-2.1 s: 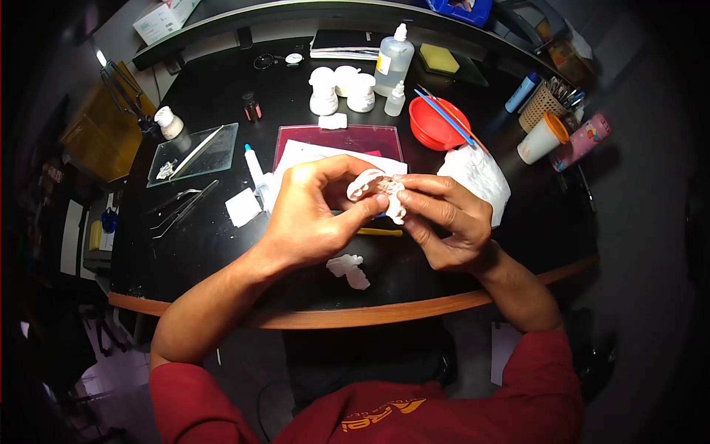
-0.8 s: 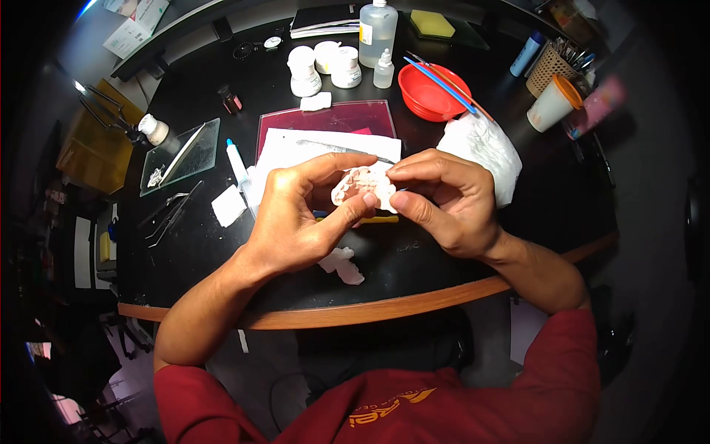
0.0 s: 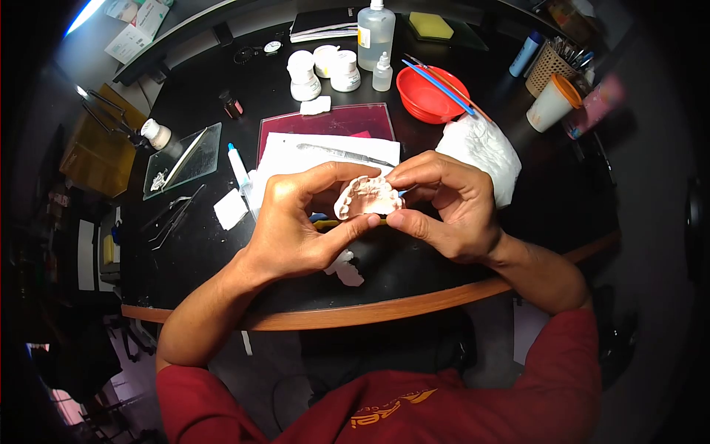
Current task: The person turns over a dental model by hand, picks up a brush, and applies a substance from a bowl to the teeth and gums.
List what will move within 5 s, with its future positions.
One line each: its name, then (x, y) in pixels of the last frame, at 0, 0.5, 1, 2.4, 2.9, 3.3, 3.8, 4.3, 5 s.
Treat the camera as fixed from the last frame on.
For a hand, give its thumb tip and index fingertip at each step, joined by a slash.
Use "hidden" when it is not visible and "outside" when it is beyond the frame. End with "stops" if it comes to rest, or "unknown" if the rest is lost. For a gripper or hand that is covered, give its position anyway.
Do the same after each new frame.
left hand: (374, 218)/(376, 176) (367, 213)/(379, 178) (373, 229)/(381, 178) (372, 231)/(377, 174) (370, 233)/(377, 180) (371, 227)/(371, 180) (355, 183)/(379, 169) (349, 180)/(385, 187) (376, 229)/(365, 142)
right hand: (394, 220)/(390, 185) (395, 213)/(394, 205) (398, 211)/(395, 205) (404, 200)/(399, 188) (405, 200)/(397, 190) (403, 203)/(396, 191) (397, 212)/(399, 183) (398, 214)/(401, 184) (389, 226)/(386, 187)

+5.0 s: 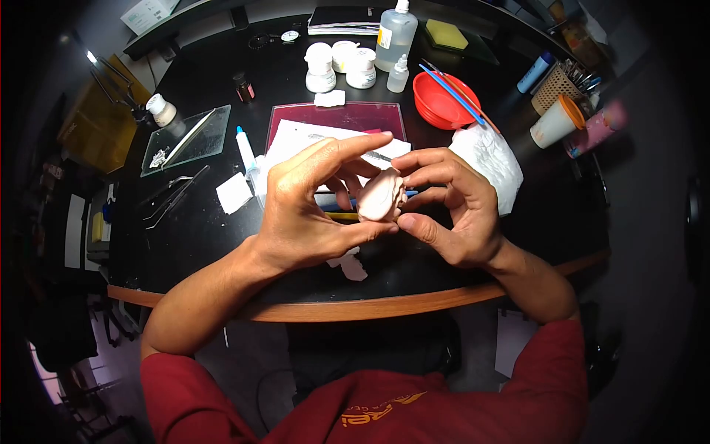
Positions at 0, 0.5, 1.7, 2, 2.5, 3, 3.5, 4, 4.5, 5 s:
white plaster dental model: (382, 196) (383, 197) (397, 177) (397, 175) (391, 181) (386, 183) (384, 176) stops
left hand: (388, 224)/(390, 137) (389, 224)/(387, 182) (375, 167)/(389, 153) (370, 171)/(393, 153) (391, 218)/(393, 163) (391, 219)/(385, 169) (389, 210)/(382, 160) (388, 206)/(377, 159) stops
right hand: (402, 222)/(403, 184) (402, 222)/(407, 183) (409, 203)/(413, 169) (411, 194)/(413, 164) (412, 189)/(411, 165) (481, 118)/(483, 110) (486, 113)/(486, 113) (488, 113)/(488, 114) (484, 115)/(488, 121) (492, 107)/(493, 117)

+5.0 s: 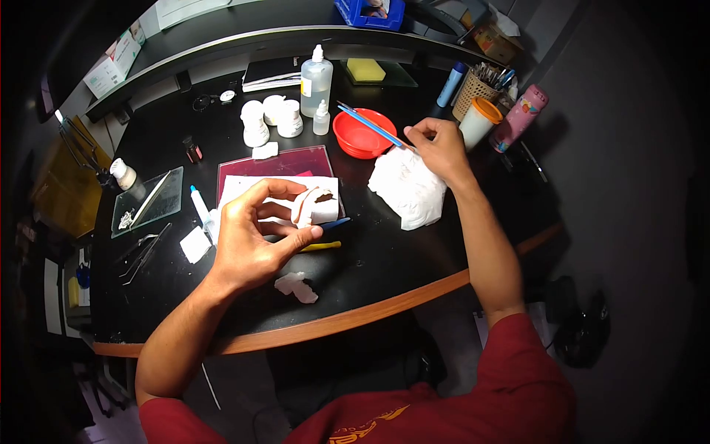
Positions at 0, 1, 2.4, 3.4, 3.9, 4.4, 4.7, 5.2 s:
white plaster dental model: (309, 206) (303, 191) (307, 199) stops
thin orange-handled brush: (385, 131) (390, 124) (417, 122) (432, 113) (440, 110) (435, 116) (412, 122) (395, 120)
left hand: (317, 230)/(305, 194) (309, 215)/(296, 181) (313, 222)/(300, 186) (308, 224)/(296, 185) (308, 222)/(295, 177) (310, 223)/(297, 180) stops
right hand: (405, 128)/(409, 137) (414, 134)/(415, 136) (443, 113)/(442, 122) (446, 103)/(447, 103) (462, 97)/(462, 104) (433, 114)/(443, 118) (422, 122)/(428, 120) (405, 120)/(401, 121)

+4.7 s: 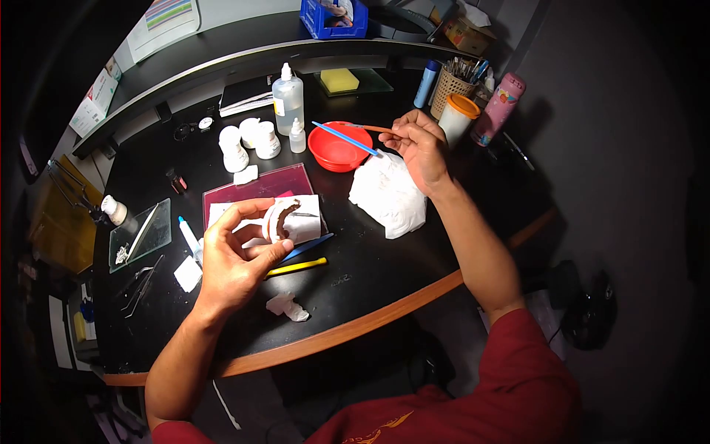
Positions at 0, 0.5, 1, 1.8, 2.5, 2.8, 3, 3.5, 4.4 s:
thin orange-handled brush: (383, 130) (369, 129) (371, 136) (362, 140) stops
left hand: (290, 245)/(275, 204) (291, 245)/(277, 205) (293, 247)/(278, 207) (291, 250)/(279, 208) (292, 251)/(277, 210) (289, 258)/(274, 213) (287, 260)/(269, 214) (289, 263)/(263, 216) (289, 262)/(272, 219)
right hand: (394, 128)/(400, 126) (377, 128)/(375, 130) (373, 137)/(372, 133) (374, 147)/(369, 143) (409, 111)/(407, 104) (503, 33)/(499, 26) (489, 42)/(487, 40) (478, 55)/(474, 54) (488, 40)/(486, 39)

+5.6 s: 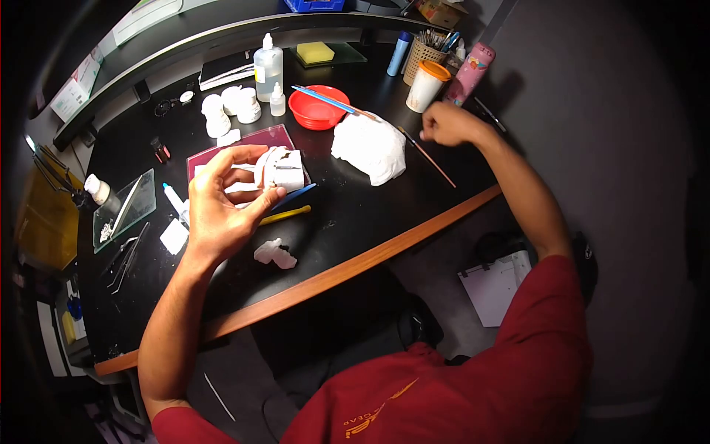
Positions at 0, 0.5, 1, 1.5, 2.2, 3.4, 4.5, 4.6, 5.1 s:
white plaster dental model: (272, 168) (264, 164) (258, 163) (255, 162) (264, 167) hidden (269, 171) stops
long brown-handled brush: (428, 158) (406, 107) (358, 106) (347, 94) (374, 83) (360, 89) (385, 91) (384, 94) (390, 92)
left hand: (279, 190)/(267, 152) (273, 185)/(259, 148) (268, 182)/(257, 146) stops
right hand: (422, 138)/(430, 135) (403, 109)/(408, 109) (350, 107)/(353, 102) (349, 81)/(351, 90) (394, 58)/(390, 70) (362, 77)/(364, 85) (397, 59)/(396, 75) (393, 62)/(395, 78) (401, 57)/(406, 78)

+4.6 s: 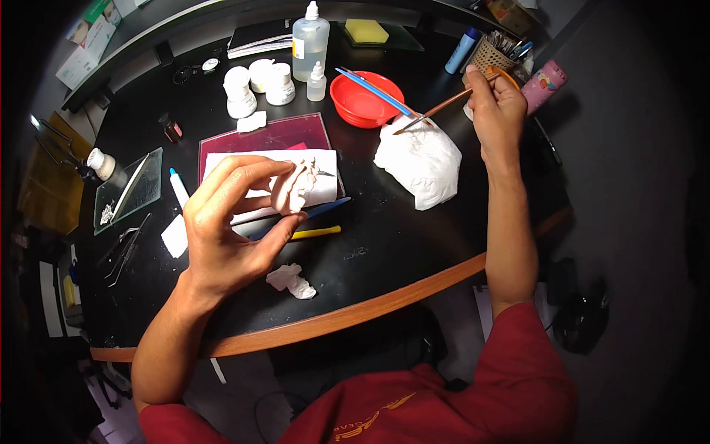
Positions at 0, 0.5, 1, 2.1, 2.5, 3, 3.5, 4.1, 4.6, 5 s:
white plaster dental model: (294, 186) (293, 186) (296, 189) (297, 188) (295, 188) (283, 177) (285, 180) (288, 184) (283, 181) (270, 172)
long brown-handled brush: (450, 101) (457, 101) (440, 82) (450, 103) (460, 101) (439, 80) (426, 83) (450, 101) (457, 98) (416, 71)
left hand: (295, 214)/(293, 166) (295, 213)/(293, 165) (296, 217)/(293, 169) (297, 215)/(295, 167) (294, 215)/(293, 165) (290, 208)/(283, 146) (294, 212)/(286, 152) (293, 212)/(289, 156) (292, 209)/(285, 156) (280, 199)/(270, 146)
right hand: (468, 65)/(466, 85) (478, 61)/(479, 88) (466, 64)/(459, 72) (468, 68)/(469, 90) (481, 65)/(479, 88) (477, 63)/(459, 72) (446, 70)/(440, 78) (465, 70)/(465, 87) (492, 61)/(487, 81) (464, 79)/(468, 90)

